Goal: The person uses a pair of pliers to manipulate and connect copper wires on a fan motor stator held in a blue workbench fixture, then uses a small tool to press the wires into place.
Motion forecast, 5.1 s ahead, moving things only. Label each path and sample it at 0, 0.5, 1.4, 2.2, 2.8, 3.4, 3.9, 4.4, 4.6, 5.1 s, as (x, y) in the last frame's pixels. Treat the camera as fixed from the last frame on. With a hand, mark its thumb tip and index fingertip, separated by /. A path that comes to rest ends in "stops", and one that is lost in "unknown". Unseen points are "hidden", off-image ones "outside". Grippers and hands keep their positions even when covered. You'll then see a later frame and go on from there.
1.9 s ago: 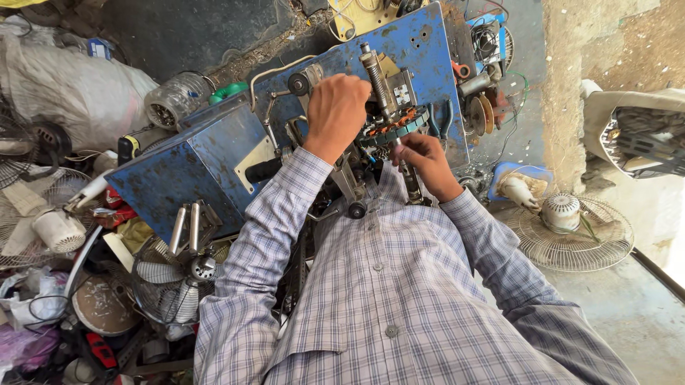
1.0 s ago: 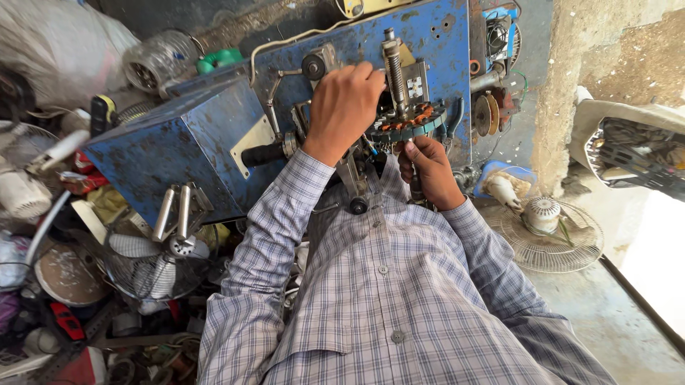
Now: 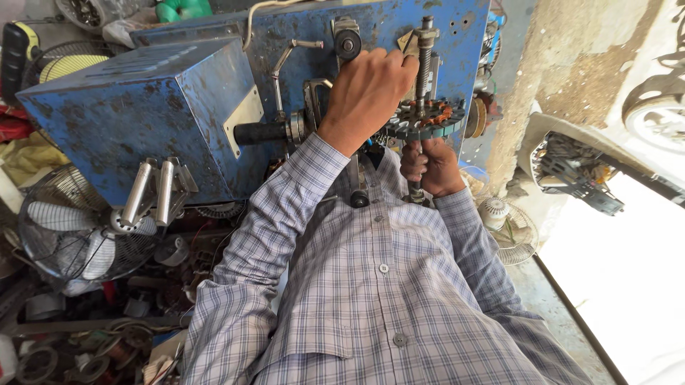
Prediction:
left hand: (397, 71)/(395, 74) (398, 72)/(389, 80) (392, 77)/(390, 76) (385, 81)/(386, 84) (386, 59)/(383, 70) (385, 57)/(382, 68) (394, 64)/(391, 73) (394, 65)/(389, 73) (396, 61)/(389, 69) (395, 63)/(390, 76)
right hand: (430, 136)/(419, 147) (431, 134)/(419, 147) (428, 133)/(415, 145) (425, 132)/(414, 149) (423, 135)/(408, 138) (424, 135)/(409, 138) (424, 135)/(410, 138) (421, 132)/(411, 139) (420, 130)/(411, 138) (427, 125)/(427, 136)

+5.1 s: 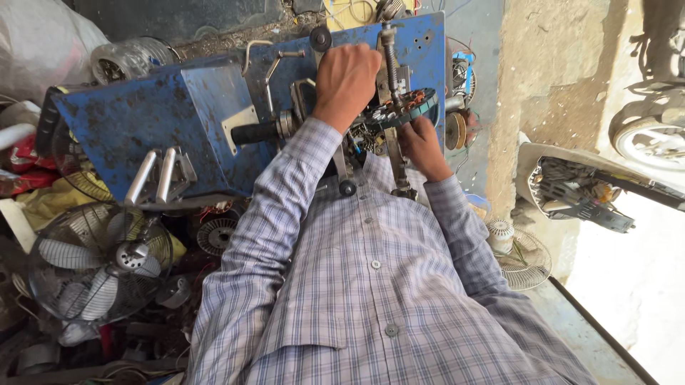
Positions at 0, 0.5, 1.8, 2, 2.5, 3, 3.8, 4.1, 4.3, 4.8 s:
teal fan motor stator with copper coils: (405, 109) (417, 117) (399, 114) (396, 102) (396, 100) (398, 105) (403, 101) (409, 87) (401, 87) (396, 86)
left hand: (366, 60)/(363, 72) (376, 96)/(363, 102) (385, 77)/(367, 79) (387, 76)/(365, 80) (385, 75)/(366, 77) (382, 75)/(365, 76) (361, 44)/(357, 58) (360, 30)/(357, 45) (352, 29)/(353, 41) (381, 31)/(371, 18)
right hand: (404, 122)/(406, 132) (422, 129)/(420, 140) (397, 124)/(396, 136) (394, 114)/(395, 128) (394, 106)/(393, 121) (396, 115)/(391, 127) (427, 80)/(427, 81) (419, 93)/(417, 80) (406, 93)/(415, 80) (421, 97)/(437, 79)

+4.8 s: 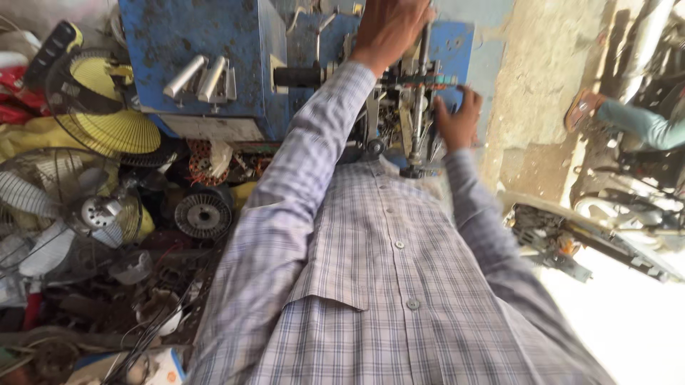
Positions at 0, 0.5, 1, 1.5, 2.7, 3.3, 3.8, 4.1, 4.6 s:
dark green-handled pliers: (438, 137) (446, 133) (456, 129) (467, 125) (466, 79) (462, 86) (458, 77) (458, 73) (483, 81)
left hand: (430, 13)/(424, 0) (415, 52)/(417, 41) (430, 90)/(445, 52) (418, 84)/(425, 62) (421, 86)/(429, 54) (422, 83)/(429, 54) (425, 79)/(428, 59) (423, 82)/(427, 61) (420, 86)/(426, 60)
right hand: (444, 94)/(462, 80) (460, 83)/(437, 80) (431, 117)/(455, 99) (481, 118)/(485, 110) (474, 89)/(507, 50) (473, 80)/(494, 51) (476, 53)/(487, 33) (474, 53)/(484, 21) (493, 81)/(523, 28)

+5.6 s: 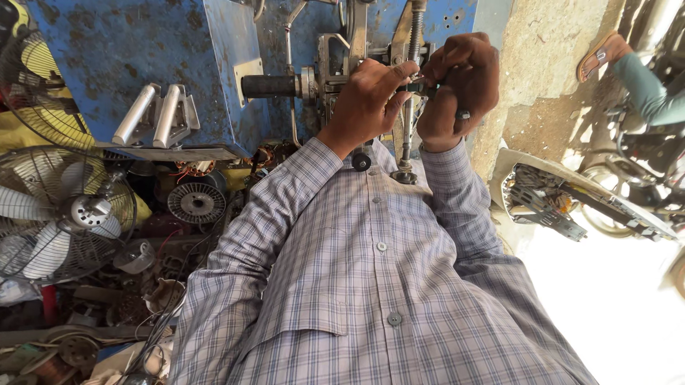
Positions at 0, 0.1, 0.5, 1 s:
teal fan motor stator with copper coils: (410, 87) (409, 87) (410, 87) (422, 72)
dark green-handled pliers: (438, 92) (438, 90) (462, 92) (451, 112)
left hand: (410, 95)/(415, 64) (408, 94)/(415, 64) (409, 95)/(414, 68) (418, 62)/(419, 53)
right hand: (447, 89)/(454, 59) (448, 82)/(455, 49) (483, 101)/(515, 52) (452, 81)/(467, 81)

